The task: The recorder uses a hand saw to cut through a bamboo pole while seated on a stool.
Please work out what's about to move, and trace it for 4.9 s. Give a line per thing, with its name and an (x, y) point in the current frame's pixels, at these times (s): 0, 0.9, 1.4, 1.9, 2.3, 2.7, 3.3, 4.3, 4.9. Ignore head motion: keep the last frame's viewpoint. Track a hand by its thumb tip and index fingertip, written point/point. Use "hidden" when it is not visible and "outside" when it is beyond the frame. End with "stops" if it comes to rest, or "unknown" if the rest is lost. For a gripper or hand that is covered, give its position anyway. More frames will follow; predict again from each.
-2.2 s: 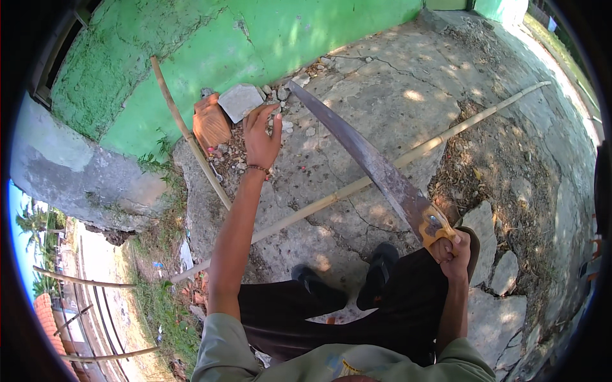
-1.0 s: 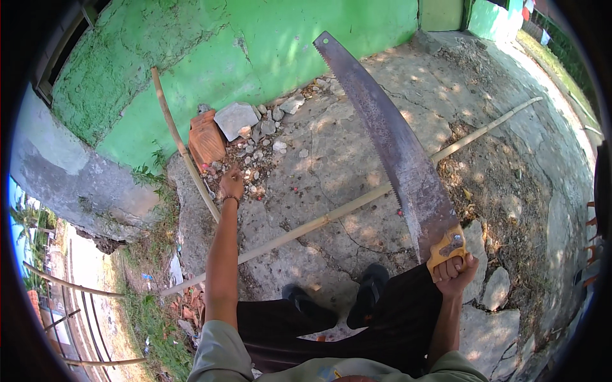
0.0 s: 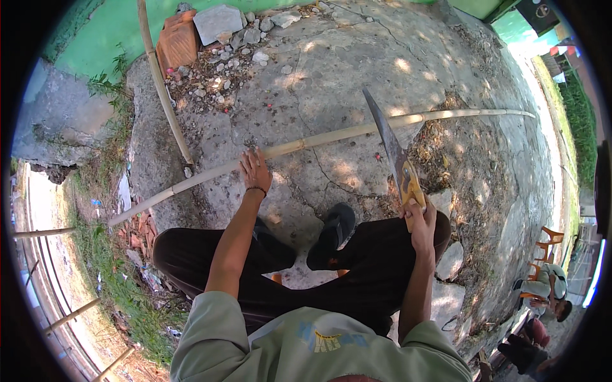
hand saw with yellow wooden handle: (396, 157) (349, 162) (354, 187) (326, 157) (325, 163) (323, 164) (314, 171) (310, 190) (312, 181)
left hand: (267, 170)/(257, 147) (311, 186)/(307, 186) (301, 190)/(292, 196) (300, 200)/(296, 196) (259, 170)/(258, 159) (270, 155)/(276, 139) (274, 167)/(271, 145) (285, 152)/(292, 139) (302, 139)/(291, 155)
right hand: (414, 194)/(410, 196) (388, 188)/(386, 193) (387, 216)/(383, 222) (354, 190)/(348, 198) (342, 191)/(336, 195) (329, 199)/(326, 205) (322, 204)/(330, 189) (316, 222)/(328, 199) (321, 221)/(332, 202)

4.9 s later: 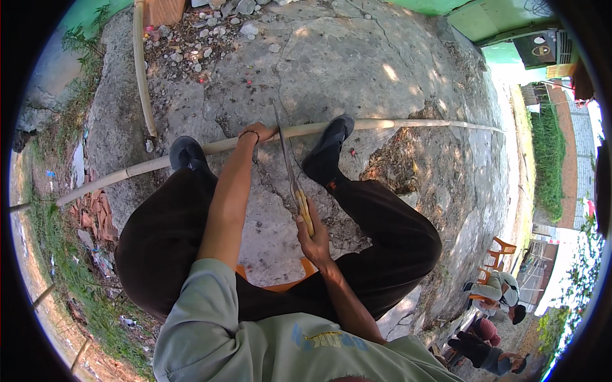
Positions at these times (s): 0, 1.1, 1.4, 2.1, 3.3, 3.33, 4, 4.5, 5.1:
hand saw with yellow wooden handle: (292, 172) (285, 144) (291, 172) (293, 163) (285, 161) (288, 167) (285, 157) (284, 148) (287, 150)
left hand: (278, 125)/(263, 140) (282, 123)/(266, 134) (285, 132)/(268, 141) (282, 127)/(267, 139) (268, 126)/(257, 128) (268, 127)/(257, 129) (273, 128)/(261, 129) (270, 135)/(266, 126) (266, 137)/(265, 126)
right hand: (298, 216)/(309, 197) (299, 178)/(299, 175) (299, 216)/(305, 200) (303, 198)/(305, 187) (290, 196)/(299, 179) (291, 202)/(300, 185) (293, 193)/(301, 178) (288, 186)/(299, 171) (295, 186)/(300, 176)

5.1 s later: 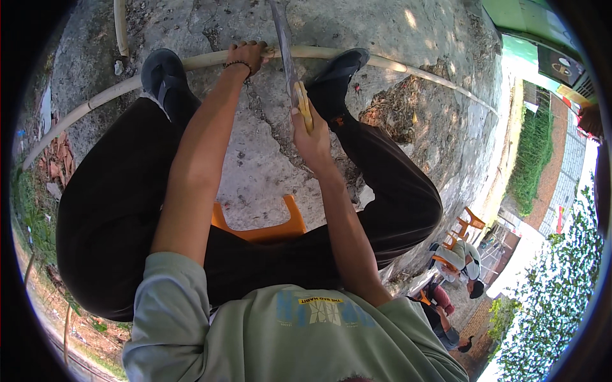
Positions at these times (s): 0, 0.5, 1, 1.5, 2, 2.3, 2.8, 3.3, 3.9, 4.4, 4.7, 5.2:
hand saw with yellow wooden handle: (292, 72) (289, 85) (290, 86) (291, 96) (299, 119) (293, 95) (310, 119) (319, 111) (346, 108) (418, 83) (407, 76) (399, 124)
left hand: (263, 56)/(263, 44) (261, 58)/(262, 46) (262, 58)/(266, 47) (259, 57)/(262, 47) (258, 55)/(261, 46) (259, 54)/(263, 43) (253, 66)/(256, 39) (255, 87)/(247, 87) (312, 88)/(306, 90) (405, 150)/(391, 130) (398, 172)/(380, 147) (272, 103)/(287, 56)
right hand: (296, 116)/(301, 105) (295, 126)/(302, 114) (298, 123)/(304, 112) (300, 134)/(301, 128) (309, 163)/(309, 154) (300, 157)/(307, 146) (328, 175)/(339, 150) (351, 138)/(340, 150) (384, 159)/(379, 179) (443, 215)/(428, 233) (439, 222)/(422, 238) (405, 214)/(390, 233)

